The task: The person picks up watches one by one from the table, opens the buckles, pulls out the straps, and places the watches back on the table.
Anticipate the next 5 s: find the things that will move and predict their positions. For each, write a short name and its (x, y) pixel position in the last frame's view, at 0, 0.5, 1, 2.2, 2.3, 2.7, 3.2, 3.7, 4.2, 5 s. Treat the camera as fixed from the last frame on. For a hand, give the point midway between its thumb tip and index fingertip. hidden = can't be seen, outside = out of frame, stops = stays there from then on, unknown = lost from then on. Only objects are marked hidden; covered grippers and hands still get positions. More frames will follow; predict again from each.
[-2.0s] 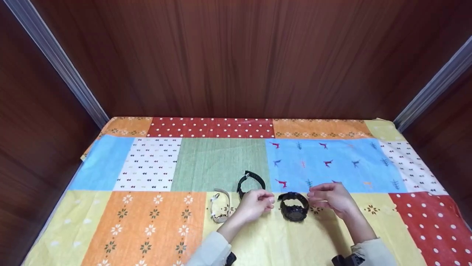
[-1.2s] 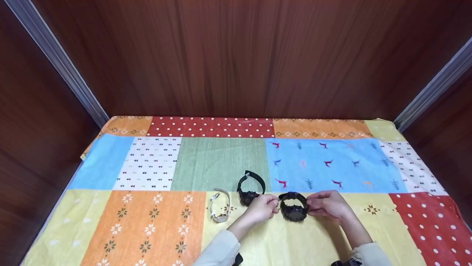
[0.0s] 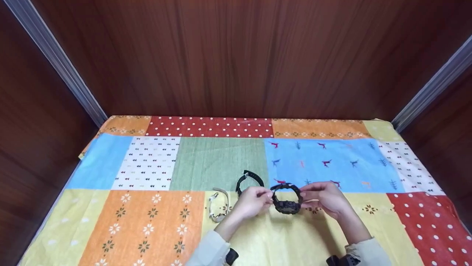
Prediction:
chunky black sports watch: (286, 200) (268, 195) (261, 194) (261, 181) (261, 181) (260, 181) (261, 182) (261, 183) stops
left hand: (276, 192) (258, 186) (253, 186) (255, 174) (255, 173) (255, 174) (257, 175) (261, 176) (270, 176) (269, 178)
right hand: (303, 191) (284, 185) (278, 185) (278, 173) (278, 174) (277, 176) (275, 176) (272, 177) stops

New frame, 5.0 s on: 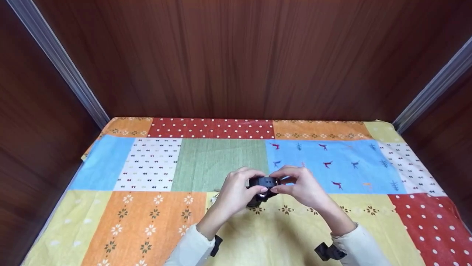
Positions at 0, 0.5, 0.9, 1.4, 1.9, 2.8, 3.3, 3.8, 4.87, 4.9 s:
left hand: (270, 179) (267, 178) (264, 178) (262, 179) stops

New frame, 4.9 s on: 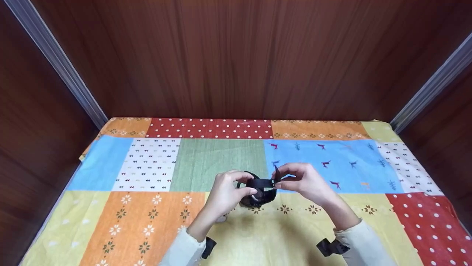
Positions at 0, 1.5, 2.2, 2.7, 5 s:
left hand: (259, 182) (258, 183) (262, 182) (269, 179) (272, 184)

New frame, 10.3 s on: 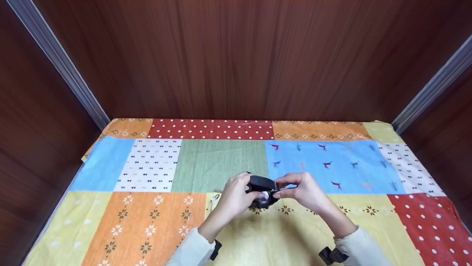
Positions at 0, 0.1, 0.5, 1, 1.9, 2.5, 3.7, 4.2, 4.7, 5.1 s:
right hand: (275, 188) (275, 188) (275, 187) (277, 186) (276, 186) (273, 187) (281, 184) stops

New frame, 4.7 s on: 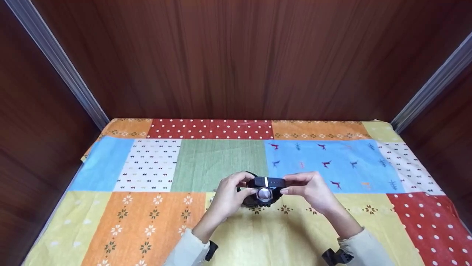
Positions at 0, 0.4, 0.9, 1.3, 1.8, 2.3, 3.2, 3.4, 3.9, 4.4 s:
chunky black sports watch: (267, 190) (267, 189) (267, 191) (267, 193) (267, 193) (267, 193) (271, 196) (274, 197) (283, 199) (289, 206)
left hand: (260, 183) (259, 182) (260, 184) (258, 184) (257, 185) (257, 185) (258, 178) (263, 176) (276, 176) (281, 183)
right hand: (283, 183) (282, 184) (284, 185) (285, 184) (286, 183) (286, 183) (294, 182) (296, 182) (300, 183) (306, 187)

